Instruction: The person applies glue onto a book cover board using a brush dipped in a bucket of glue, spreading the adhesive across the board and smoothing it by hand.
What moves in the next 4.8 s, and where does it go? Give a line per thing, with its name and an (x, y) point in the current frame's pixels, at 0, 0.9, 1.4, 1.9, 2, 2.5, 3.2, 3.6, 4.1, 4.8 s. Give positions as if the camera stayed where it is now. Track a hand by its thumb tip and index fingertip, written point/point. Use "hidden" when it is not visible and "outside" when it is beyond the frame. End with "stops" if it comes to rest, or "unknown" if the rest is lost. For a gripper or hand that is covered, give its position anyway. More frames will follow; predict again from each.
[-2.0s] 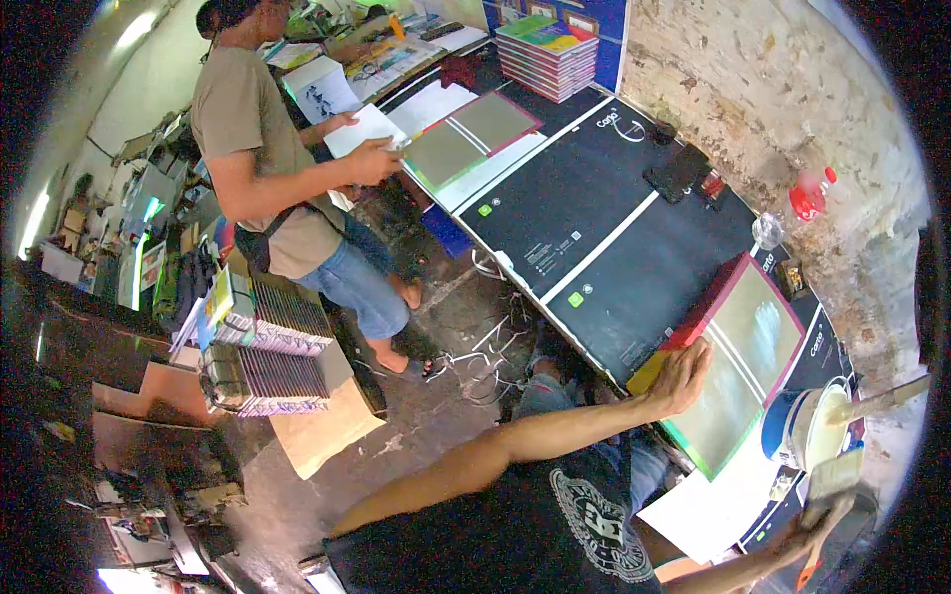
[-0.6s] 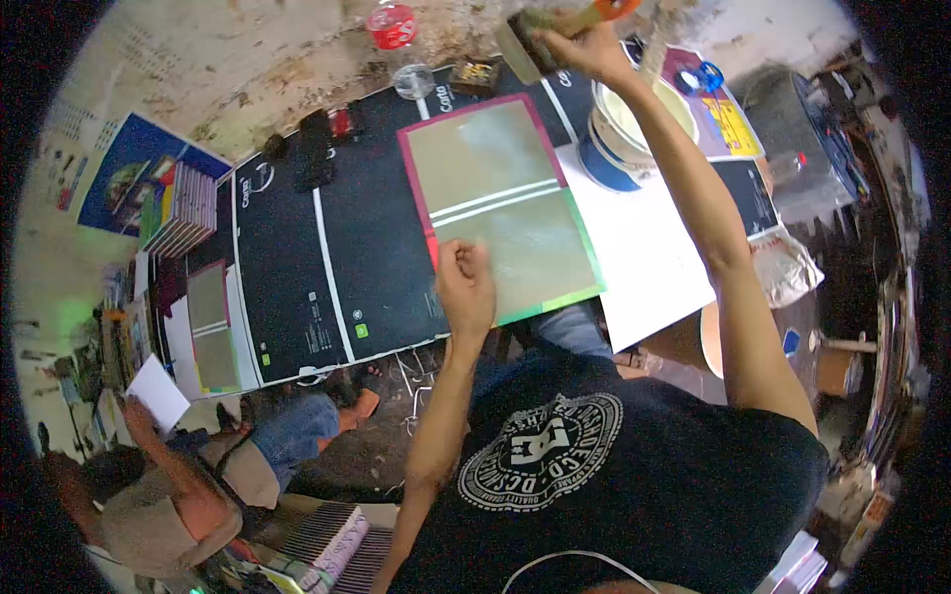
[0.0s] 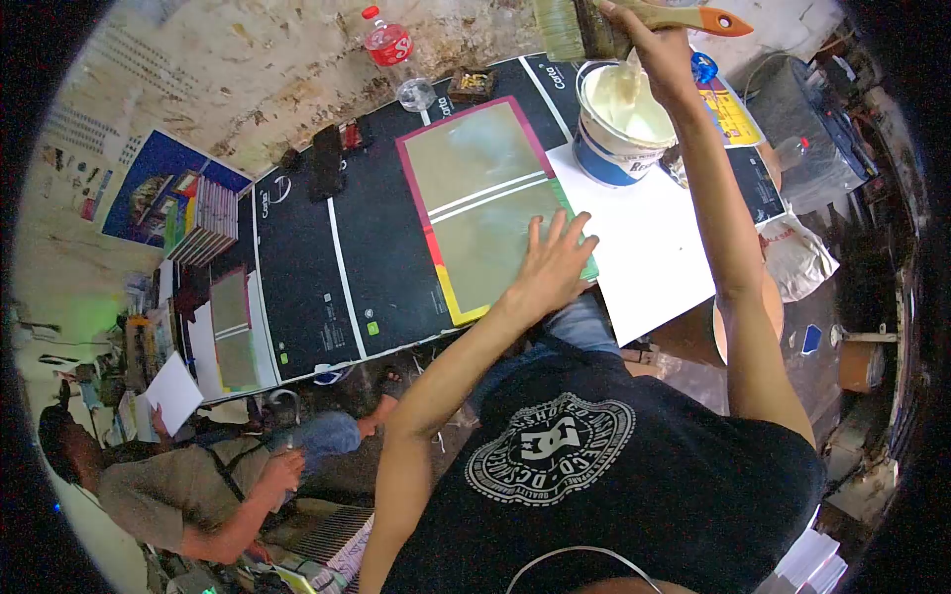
wide glue brush with orange handle tip: (624, 18) (517, 135) (483, 105) (431, 99) (413, 70) (392, 110) (483, 52) (492, 66) (482, 99) (509, 185)
left hand: (590, 282)/(591, 234) (440, 252)/(457, 251) (440, 253)/(459, 254) (442, 251)/(464, 260) (441, 253)/(464, 262) (435, 252)/(463, 260) (435, 252)/(465, 258) (439, 250)/(465, 257) stops
right hand: (606, 3)/outside (512, 141)/(508, 130) (487, 109)/(474, 103) (436, 114)/(424, 117) (419, 97)/(408, 98) (405, 132)/(396, 136) (484, 72)/(483, 63) (487, 92)/(485, 79) (468, 122)/(476, 109) (503, 184)/(514, 153)

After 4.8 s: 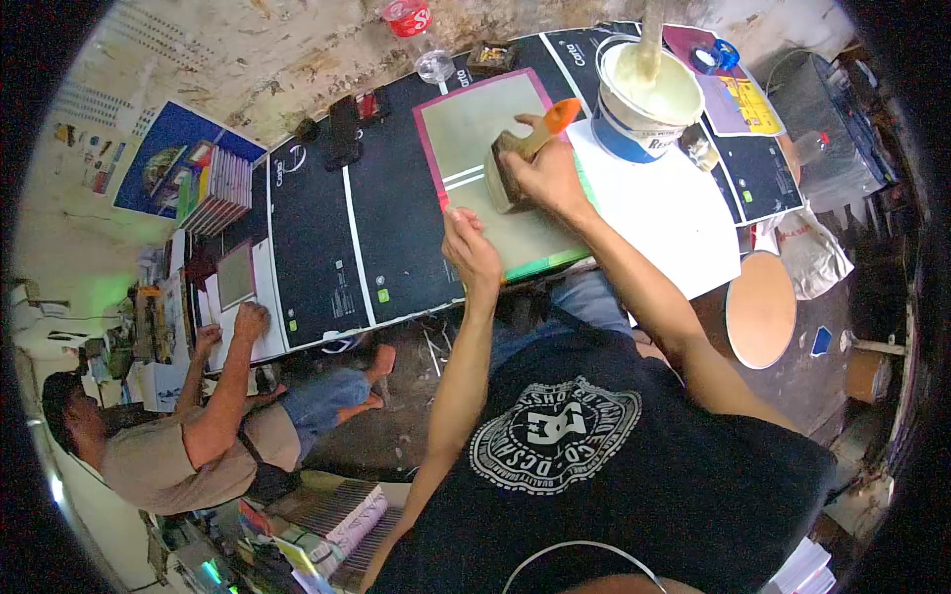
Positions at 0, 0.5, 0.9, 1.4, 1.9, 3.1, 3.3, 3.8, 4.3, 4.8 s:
wide glue brush with orange handle tip: (526, 151) (583, 165) (598, 274) (600, 231) (597, 184) (449, 73) (418, 74) (423, 71) (405, 192) (434, 194)
left hand: (452, 211)/(473, 220) (424, 227)/(459, 225) (406, 238)/(445, 227) (422, 228)/(458, 227) (436, 215)/(468, 221) (462, 212)/(479, 227) (461, 213)/(478, 226) (341, 155)/(373, 148) (456, 61)/(453, 93) (461, 65)/(451, 85)
right hand: (520, 150)/(532, 120) (573, 186)/(563, 164) (599, 282)/(582, 278) (611, 243)/(593, 238) (587, 181)/(590, 166) (457, 77)/(448, 78) (434, 86)/(423, 88) (426, 96)/(422, 82) (425, 185)/(404, 175) (435, 201)/(421, 188)

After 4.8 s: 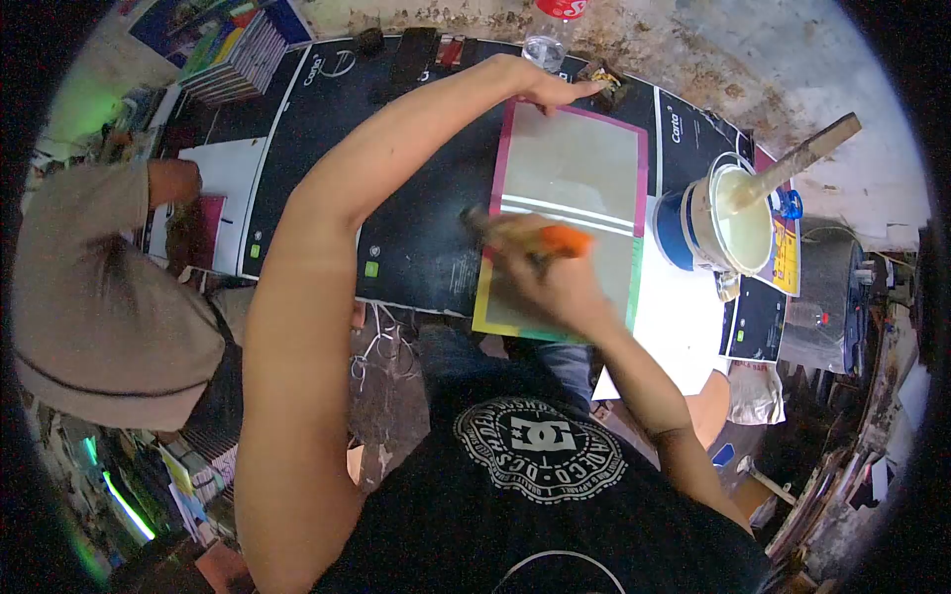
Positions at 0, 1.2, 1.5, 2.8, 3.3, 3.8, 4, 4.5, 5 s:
wide glue brush with orange handle tip: (520, 235) (525, 248) (496, 371) (495, 343) (473, 344) (544, 342) (574, 393) (593, 390) (570, 355)
grey book cover board with colourful edges: (568, 215) (568, 215) (565, 217) (562, 230) (562, 230) (562, 230) (562, 230) (562, 230) (564, 238)
left hand: (602, 92)/(563, 94) (607, 108)/(554, 111) (607, 112)/(554, 111) (599, 116)/(550, 108) (598, 116)/(561, 102) (599, 118)/(556, 107) (600, 119)/(559, 109) (593, 119)/(553, 105) (483, 354)/(489, 309)
right hand: (516, 241)/(510, 220) (538, 268)/(530, 240) (513, 379)/(497, 357) (512, 352)/(494, 330) (486, 355)/(472, 329) (555, 352)/(540, 334) (580, 391)/(565, 371) (611, 396)/(593, 381) (570, 353)/(587, 354)

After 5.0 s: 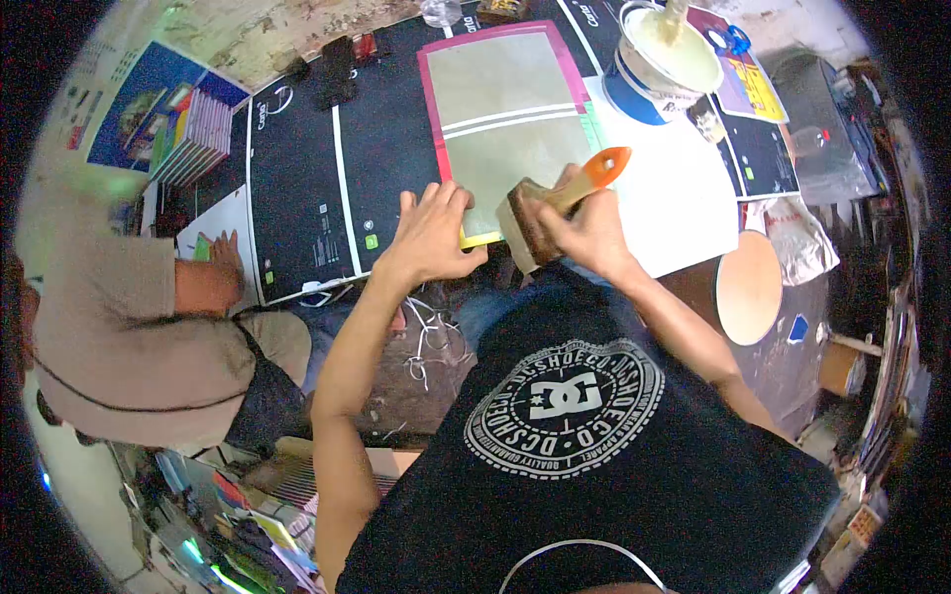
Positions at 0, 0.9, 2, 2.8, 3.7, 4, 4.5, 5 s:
wide glue brush with orange handle tip: (553, 205) (697, 212) (559, 61) (532, 103) (757, 206) (723, 86) outside (425, 28)
left hand: (479, 249)/(466, 205) (470, 244)/(468, 206) (497, 205)/(461, 162) (511, 207)/(466, 167) (492, 184)/(459, 157) (547, 179)/(526, 152) (553, 183)/(531, 162) (546, 184)/(527, 164)
right hand: (550, 201)/(569, 198) (678, 199)/(689, 208) (534, 62)/(555, 68) (522, 100)/(539, 104) (761, 198)/(758, 192) (692, 76)/(704, 69) (529, 6)/outside (439, 31)/(434, 23)

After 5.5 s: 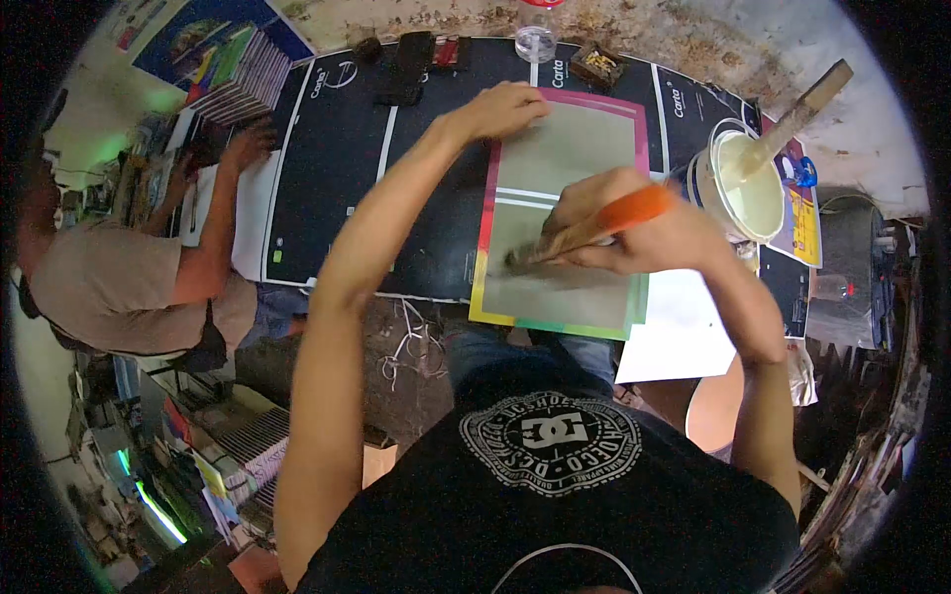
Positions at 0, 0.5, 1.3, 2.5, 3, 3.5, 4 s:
wide glue brush with orange handle tip: (580, 233) (480, 343) (533, 284) (761, 438) (834, 213) hidden hidden
grey book cover board with colourful edges: (565, 206) (554, 220) (555, 218) (430, 188) (357, 215) (220, 201) (220, 201)
left hand: (542, 113)/(536, 108) (564, 132)/(536, 127) (574, 134)/(544, 121) (365, 185)/(368, 187) (370, 192)/(353, 178) (471, 253)/(454, 234) unknown
right hand: (578, 245)/(561, 225) (497, 342)/(477, 323) (549, 294)/(533, 278) (772, 433)/(780, 425) (839, 223)/(850, 194) outside unknown

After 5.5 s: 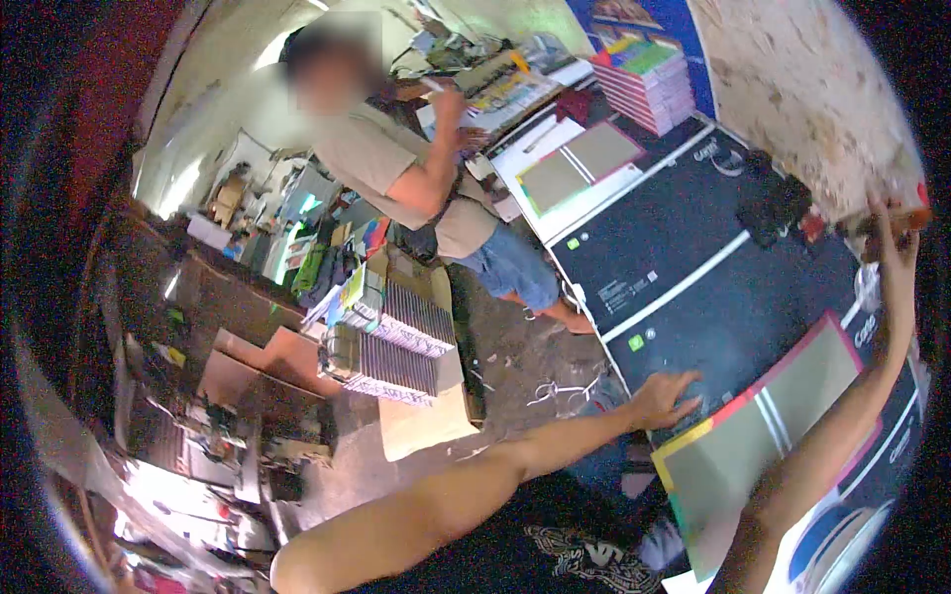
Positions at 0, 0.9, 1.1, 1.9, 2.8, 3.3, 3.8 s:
right hand: (884, 231)/(885, 202) (861, 194)/(867, 191) (862, 194)/(870, 196) (900, 213)/(906, 205) (900, 210)/(901, 195) (895, 233)/(896, 219) (882, 189)/(884, 206)

